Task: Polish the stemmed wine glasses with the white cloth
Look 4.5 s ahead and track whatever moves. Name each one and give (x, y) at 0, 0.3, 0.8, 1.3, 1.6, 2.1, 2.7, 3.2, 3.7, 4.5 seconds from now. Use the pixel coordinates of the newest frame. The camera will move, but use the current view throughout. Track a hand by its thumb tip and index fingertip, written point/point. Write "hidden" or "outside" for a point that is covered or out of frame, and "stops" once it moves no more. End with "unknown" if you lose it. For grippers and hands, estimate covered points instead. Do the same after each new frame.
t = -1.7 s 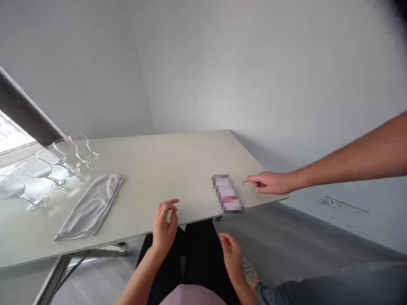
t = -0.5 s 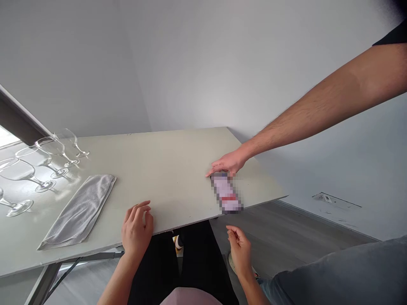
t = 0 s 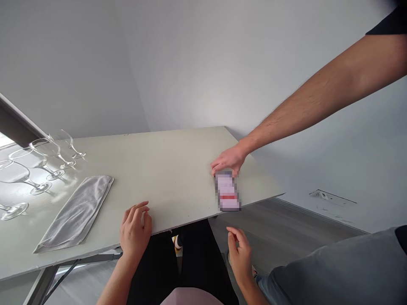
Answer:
white cloth: (76, 213) (76, 213) (76, 213) (76, 213) (76, 209) (127, 201) (149, 206) (145, 204) (152, 200) (173, 184)
stemmed wine glass: (5, 208) (5, 208) (5, 208) (5, 208) (5, 208) (5, 208) (5, 208) outside outside (124, 167)
left hand: (146, 215)/(150, 211) (146, 215)/(150, 211) (147, 232)/(151, 227) (106, 262)/(115, 251) (84, 223)/(79, 215) (103, 225)/(112, 222) (8, 226)/outside (12, 206)/outside (50, 196)/(50, 194) (143, 172)/(134, 164)
right hand: (231, 235)/(227, 229) (237, 236)/(240, 220) (208, 237)/(204, 224) (177, 220)/(169, 214) (160, 217)/(151, 214) (114, 226)/(101, 226) (141, 197)/(139, 194) (146, 205)/(142, 198) (151, 195)/(148, 193) (175, 166)/(173, 173)

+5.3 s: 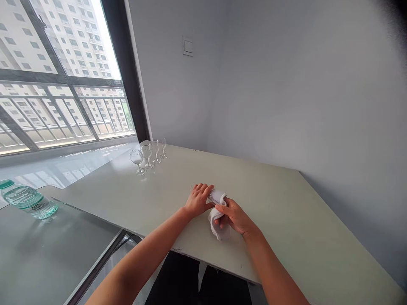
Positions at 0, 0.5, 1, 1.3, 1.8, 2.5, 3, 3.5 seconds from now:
white cloth: (217, 212) (224, 214) (230, 218) (231, 220) (235, 218) (228, 201) (227, 190) (213, 199)
stemmed wine glass: (210, 197) (215, 206) (220, 209) (226, 203) (224, 207) (216, 203) (222, 191) (204, 165)
left hand: (216, 202)/(214, 188) (218, 214)/(219, 205) (223, 217)/(223, 212) (223, 210)/(225, 195) (224, 213)/(218, 207) (213, 209)/(211, 212) (221, 198)/(222, 194) (207, 173)/(205, 181)
right hand: (216, 206)/(210, 201) (220, 219)/(218, 219) (228, 223)/(224, 223) (233, 212)/(229, 212) (232, 223)/(227, 223) (227, 210)/(217, 204) (233, 194)/(225, 191) (218, 209)/(214, 209)

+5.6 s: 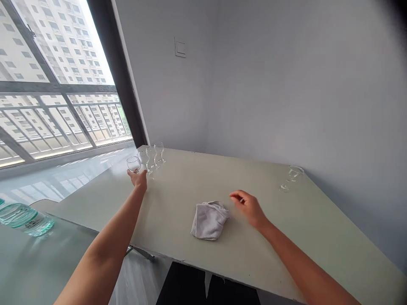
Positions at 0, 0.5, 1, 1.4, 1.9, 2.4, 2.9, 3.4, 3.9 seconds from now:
white cloth: (209, 220) (208, 219) (253, 213) (229, 214) (241, 220) (241, 229) (239, 226) (237, 205) (234, 199)
stemmed wine glass: (135, 168) (143, 170) (212, 185) (227, 214) (240, 227) (240, 232) (243, 232) (229, 220) (239, 211)
left hand: (146, 170)/(129, 169) (152, 173)/(147, 171) (205, 192)/(204, 185) (223, 210)/(225, 199) (232, 225)/(224, 220) (233, 228)/(222, 231) (233, 232)/(225, 228) (219, 219)/(216, 222) (229, 214)/(228, 213)
right hand: (235, 198)/(232, 197) (209, 229)/(207, 231) (272, 204)/(265, 212) (229, 222)/(224, 218) (245, 236)/(239, 234) (246, 243)/(241, 240) (244, 246)/(240, 244) (242, 233)/(234, 218) (253, 198)/(242, 199)

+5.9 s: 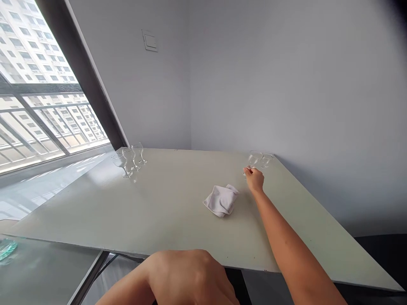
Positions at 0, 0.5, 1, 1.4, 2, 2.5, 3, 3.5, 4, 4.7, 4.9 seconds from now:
white cloth: (221, 200) (221, 200) (221, 200) (221, 200) (217, 196) (216, 208) (201, 221) (209, 224) (204, 233) (209, 206) (203, 200)
stemmed wine glass: (121, 163) (121, 163) (121, 163) (121, 166) (126, 165) (196, 191) (196, 213) (204, 212) (203, 216) (202, 210) (202, 210)
right hand: (245, 169)/(244, 170) (248, 170)/(247, 173) (253, 177)/(256, 175) (230, 187)/(230, 186) (219, 197)/(218, 201) (224, 197)/(220, 201) (206, 216)/(203, 219) (215, 215)/(211, 217) (213, 220)/(209, 224) (211, 230)/(200, 212) (201, 209)/(199, 213)

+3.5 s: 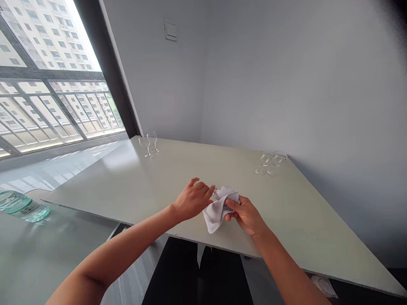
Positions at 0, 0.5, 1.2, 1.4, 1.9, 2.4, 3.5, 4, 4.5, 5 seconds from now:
white cloth: (219, 208) (215, 215) (222, 192) (216, 186) (213, 185) (207, 202) (212, 205) (206, 201) (199, 200) (205, 194)
stemmed wine glass: (216, 197) (215, 201) (213, 196) (213, 196) (212, 179) (194, 158) (249, 160) stops
stemmed wine glass: (146, 146) (146, 146) (146, 146) (146, 146) (146, 146) (146, 146) (146, 146) (146, 146) (151, 147) (157, 148)
left hand: (212, 198)/(214, 191) (210, 202)/(212, 191) (203, 198)/(200, 205) (208, 205)/(203, 208) (209, 186)/(210, 184) (196, 167)/(197, 170) (218, 189)/(219, 186) (161, 152)/(157, 151) unknown
right hand: (226, 200)/(221, 203) (224, 205)/(219, 208) (222, 213)/(213, 196) (214, 194)/(211, 198) (213, 190)/(206, 189) (211, 185)/(211, 182) (244, 163)/(246, 163) (224, 182)/(227, 178) (199, 214)/(192, 198) (206, 193)/(204, 193)

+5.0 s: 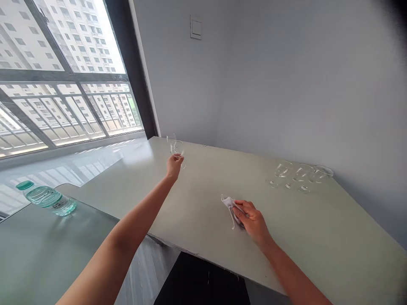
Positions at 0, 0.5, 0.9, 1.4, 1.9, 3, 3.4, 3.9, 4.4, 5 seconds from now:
white cloth: (231, 209) (259, 213) (254, 216) (242, 215) hidden (251, 213) (254, 215) (258, 208) (269, 204) (251, 201)
stemmed wine glass: (177, 152) (216, 174) (237, 202) (227, 194) (239, 193) (238, 215) (244, 216) (248, 204) (246, 208) (250, 203)
left hand: (182, 158)/(181, 156) (216, 183)/(215, 179) (240, 207)/(238, 204) (232, 200)/(229, 197) (230, 200)/(229, 200) (236, 217)/(228, 226) (242, 212)/(235, 223) (245, 210)/(239, 207) (238, 207)/(237, 216) (241, 209)/(240, 203)
right hand: (233, 209)/(230, 209) (280, 199)/(271, 198) (279, 208)/(263, 203) (255, 209)/(251, 208) unknown

